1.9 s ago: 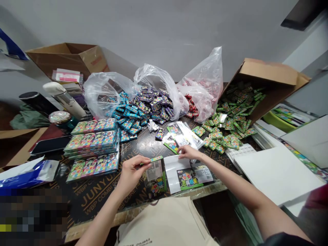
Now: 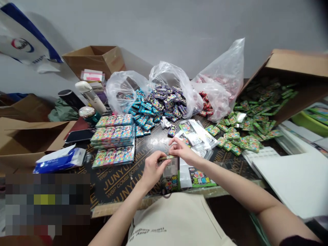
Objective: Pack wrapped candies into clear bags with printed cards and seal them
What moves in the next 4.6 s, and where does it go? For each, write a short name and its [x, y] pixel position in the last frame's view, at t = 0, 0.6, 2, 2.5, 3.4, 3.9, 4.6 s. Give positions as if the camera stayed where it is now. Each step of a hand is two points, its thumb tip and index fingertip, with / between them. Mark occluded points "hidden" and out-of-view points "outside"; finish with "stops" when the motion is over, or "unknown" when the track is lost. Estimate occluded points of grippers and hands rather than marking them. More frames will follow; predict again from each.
clear candy bag with printed card: [171, 174] [152, 169] [170, 172] [170, 173] [170, 173] [166, 175] [164, 176]
left hand: [168, 160]/[169, 157] [158, 188]/[168, 170] [172, 154]/[172, 152] [171, 154]/[174, 156] [169, 155]/[170, 155] [163, 157]/[167, 156] [166, 158]/[162, 158]
right hand: [167, 153]/[168, 146] [197, 156]/[197, 154] [197, 154]/[195, 153] [197, 154]/[198, 153] [197, 157]/[195, 160] [186, 146]/[188, 148] [162, 156]/[166, 154]

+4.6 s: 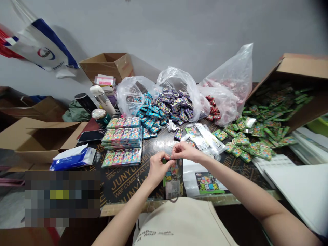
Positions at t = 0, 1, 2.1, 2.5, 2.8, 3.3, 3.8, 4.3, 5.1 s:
clear candy bag with printed card: [173, 178] [123, 157] stops
clear candy bag with printed card: hidden [196, 147] [165, 152] [169, 174] [168, 177] [171, 180] [173, 170] [174, 158] [178, 156]
left hand: [174, 161]/[170, 161] [149, 162]/[149, 156] [165, 149]/[173, 148] unknown
right hand: [170, 158]/[173, 157] [198, 149]/[203, 146] [169, 172]/[166, 160] [176, 159]/[179, 153] [179, 173]/[175, 162] [175, 172]/[170, 156] [175, 155]/[173, 156] [178, 168]/[174, 159] [181, 152]/[179, 146]

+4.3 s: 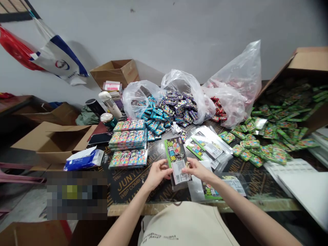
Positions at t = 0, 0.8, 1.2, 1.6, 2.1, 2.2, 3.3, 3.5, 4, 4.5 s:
clear candy bag with printed card: [177, 161] [181, 159] [177, 167] [180, 172] [180, 178] [181, 178] [176, 177] [165, 170] [156, 175] [153, 176]
blue wrapped candy: hidden hidden hidden hidden hidden hidden hidden hidden [158, 132] [171, 154]
left hand: [174, 170]/[174, 162] [176, 174]/[174, 170] [172, 165]/[174, 161] [172, 161]/[174, 156] [175, 160]/[177, 155] [177, 163]/[178, 160] [169, 160]/[170, 161] [149, 160]/[147, 159] [140, 178]/[139, 178] [169, 158]/[164, 151]
right hand: [181, 171]/[178, 162] [184, 155]/[182, 148] [181, 162]/[179, 156] [190, 152]/[183, 152] [185, 156]/[182, 156] [185, 159]/[183, 156] [185, 179]/[185, 160] [178, 173]/[176, 162] [156, 135]/[161, 124] [173, 164]/[171, 144]

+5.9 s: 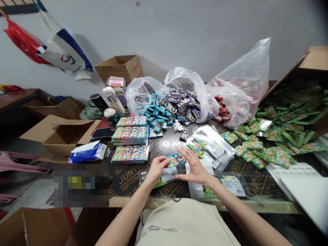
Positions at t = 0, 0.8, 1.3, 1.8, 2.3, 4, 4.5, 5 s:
clear candy bag with printed card: [158, 178] [158, 178] [159, 173] [152, 173] [156, 176] hidden hidden hidden
blue wrapped candy: [176, 161] [181, 157] [183, 167] [170, 163] hidden hidden hidden hidden
left hand: [173, 160]/[172, 163] [174, 162]/[174, 164] [172, 181]/[170, 155] [168, 175]/[161, 151] [171, 181]/[175, 163] unknown
right hand: [178, 175]/[178, 150] [182, 165]/[186, 148] [186, 177]/[183, 155] [179, 163]/[177, 147] [182, 146]/[183, 128] [219, 108]/[222, 106] [218, 108]/[221, 107] [221, 112]/[218, 116]

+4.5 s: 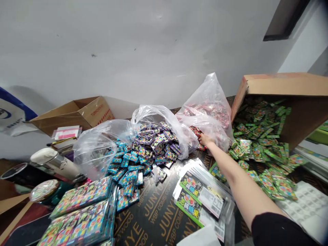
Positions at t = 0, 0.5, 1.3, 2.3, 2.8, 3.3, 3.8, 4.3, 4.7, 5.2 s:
red wrapped candy: hidden [207, 154] outside outside outside outside outside outside hidden hidden
green wrapped candy: hidden hidden hidden hidden hidden hidden hidden hidden [248, 197] [228, 227]
right hand: [198, 138]/[200, 135] [202, 151]/[201, 155] outside outside/[177, 231] outside outside outside outside [241, 201]/[239, 179] [234, 241]/[225, 204]

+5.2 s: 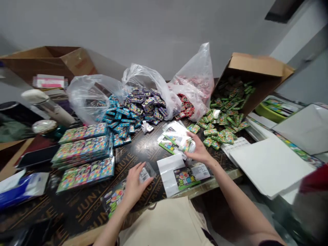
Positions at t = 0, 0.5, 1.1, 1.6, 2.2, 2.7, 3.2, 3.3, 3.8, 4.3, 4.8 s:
clear candy bag with printed card: [127, 189] [118, 198] [126, 191] [140, 177] [140, 188] [142, 189] [143, 189] [142, 189] [139, 192] stops
white sticker sheet: [171, 173] [171, 173] [171, 173] [171, 173] [171, 173] [171, 173] [171, 173] [168, 177] [157, 166] [149, 153] [156, 175]
green wrapped candy: [187, 144] [145, 175] [152, 175] hidden hidden hidden hidden hidden hidden hidden hidden
left hand: [150, 177]/[147, 164] [150, 172]/[153, 169] [142, 194]/[137, 165] [136, 164]/[137, 158] [137, 164]/[137, 162] [142, 163]/[142, 163] [140, 168]/[145, 164] [140, 168]/[147, 164] [146, 160]/[149, 154] [150, 161]/[147, 157] [155, 171]/[151, 162]
right hand: [188, 150]/[188, 133] [149, 191]/[143, 161] [156, 186]/[148, 163] [147, 149]/[148, 143] [150, 160]/[149, 155] [150, 160]/[150, 160] [172, 158]/[170, 152] [173, 160]/[172, 156] [172, 164]/[169, 166] [159, 167]/[161, 151] [161, 168]/[160, 170]

